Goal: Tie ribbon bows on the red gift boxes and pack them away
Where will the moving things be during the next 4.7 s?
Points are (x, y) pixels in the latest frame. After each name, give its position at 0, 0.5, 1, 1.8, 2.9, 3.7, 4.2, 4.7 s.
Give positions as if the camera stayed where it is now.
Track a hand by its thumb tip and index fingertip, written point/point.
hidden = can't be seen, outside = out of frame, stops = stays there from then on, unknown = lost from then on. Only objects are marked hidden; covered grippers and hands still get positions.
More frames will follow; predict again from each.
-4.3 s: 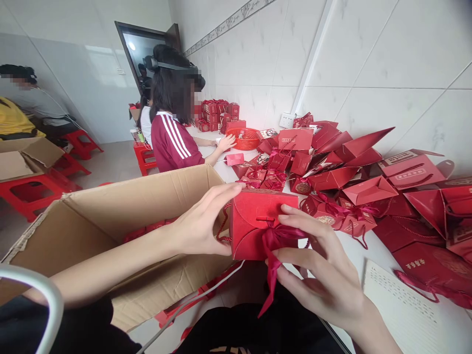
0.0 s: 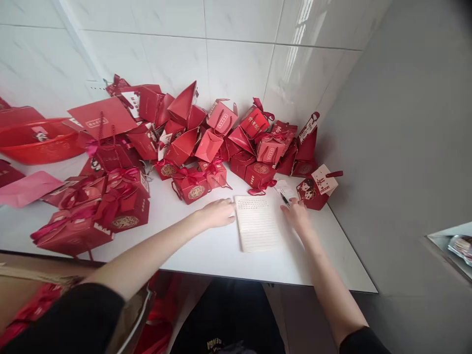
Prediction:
small red gift box with ribbon and cord handle: (191, 185) (191, 185) (191, 185) (191, 185) (191, 185) (191, 187) (195, 198) (218, 237)
black and clear pen: (285, 201) (283, 201) (279, 200) (281, 200) (292, 196) (273, 211) stops
left hand: (236, 218)/(235, 213) (245, 199)/(246, 197) (246, 203)/(245, 198) (246, 202)/(245, 198) (245, 202)/(245, 199) (195, 193)/(174, 181) (194, 204)/(175, 187) (194, 233)/(193, 225)
right hand: (285, 205)/(289, 201) (286, 200)/(281, 196) (267, 191)/(267, 197) (264, 202)/(271, 207) (280, 188)/(284, 194) (284, 197)/(286, 190) (282, 198)/(283, 196) (240, 215)/(237, 222)

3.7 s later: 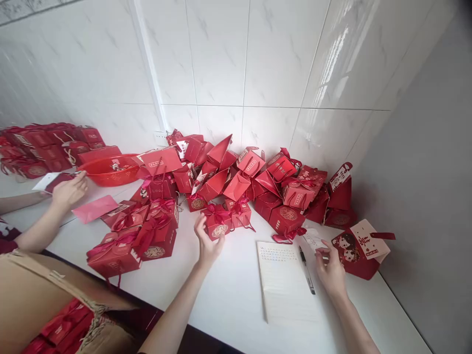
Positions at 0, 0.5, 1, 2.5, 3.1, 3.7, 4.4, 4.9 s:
small red gift box with ribbon and cord handle: (217, 222) (218, 233) (239, 288) (241, 287) (241, 287) (232, 296) (233, 280) (235, 285)
left hand: (221, 231)/(205, 217) (219, 242)/(203, 221) (216, 279)/(215, 267) (201, 278)/(199, 288) (170, 259)/(165, 267) (235, 203)/(229, 224) (219, 216)/(215, 211) (228, 268)/(216, 271)
right hand: (317, 252)/(319, 242) (316, 252)/(316, 248) (266, 267)/(261, 275) (289, 276)/(295, 293) (318, 276)/(323, 293) (260, 211)/(260, 226) (297, 236)/(292, 267) (246, 282)/(259, 285)

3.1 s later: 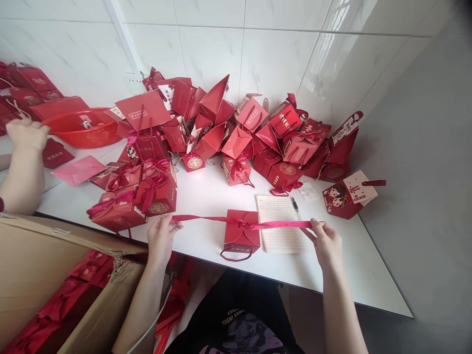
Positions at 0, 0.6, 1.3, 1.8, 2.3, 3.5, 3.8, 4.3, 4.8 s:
left hand: (174, 213)/(170, 220) (245, 147)/(238, 171) (221, 169)/(216, 165) (231, 217)/(219, 220) (222, 232)/(212, 243) (224, 227)/(216, 240) (227, 224)/(222, 235) (223, 225)/(213, 240) (221, 228)/(213, 240)
right hand: (311, 217)/(312, 230) (274, 154)/(271, 172) (312, 178)/(298, 208) (248, 226)/(259, 228) (244, 225)/(244, 221) (257, 229)/(265, 240) (255, 227)/(258, 239) (263, 227)/(265, 239) (262, 234)/(267, 245)

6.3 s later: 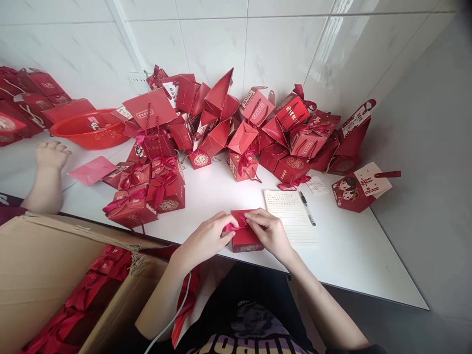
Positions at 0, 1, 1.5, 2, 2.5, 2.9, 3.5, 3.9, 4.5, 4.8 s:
left hand: (232, 232)/(237, 232) (245, 210)/(246, 214) (240, 222)/(242, 226) (250, 223)/(250, 227) (246, 215)/(250, 228) (246, 216)/(249, 228) (241, 216)/(245, 228) (242, 219)/(239, 232) (243, 222)/(245, 229) (242, 222)/(246, 228)
right hand: (249, 221)/(239, 217) (247, 224)/(250, 222) (250, 220)/(252, 222) (256, 219)/(254, 221) (256, 222)/(252, 223) (251, 227)/(251, 225) (249, 224)/(248, 225) (252, 221)/(249, 224) (253, 220)/(252, 219) (255, 217)/(252, 224)

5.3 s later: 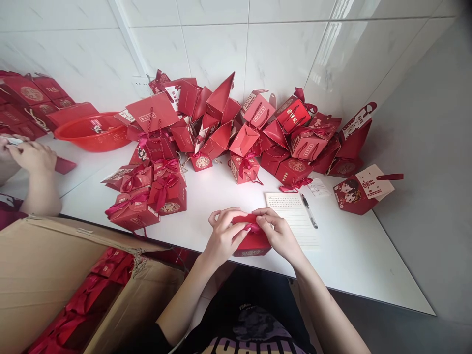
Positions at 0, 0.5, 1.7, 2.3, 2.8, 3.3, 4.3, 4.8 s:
left hand: (244, 225)/(249, 230) (244, 225)/(247, 230) (246, 219)/(249, 235) (235, 220)/(235, 233) (243, 233)/(242, 237) (239, 235)/(240, 241) (245, 237)/(258, 232) (245, 237)/(259, 234)
right hand: (257, 216)/(256, 232) (258, 217)/(256, 233) (254, 233)/(253, 232) (270, 228)/(266, 232) (267, 230)/(275, 246) (274, 236)/(274, 244) (257, 210)/(262, 220) (252, 199)/(257, 206)

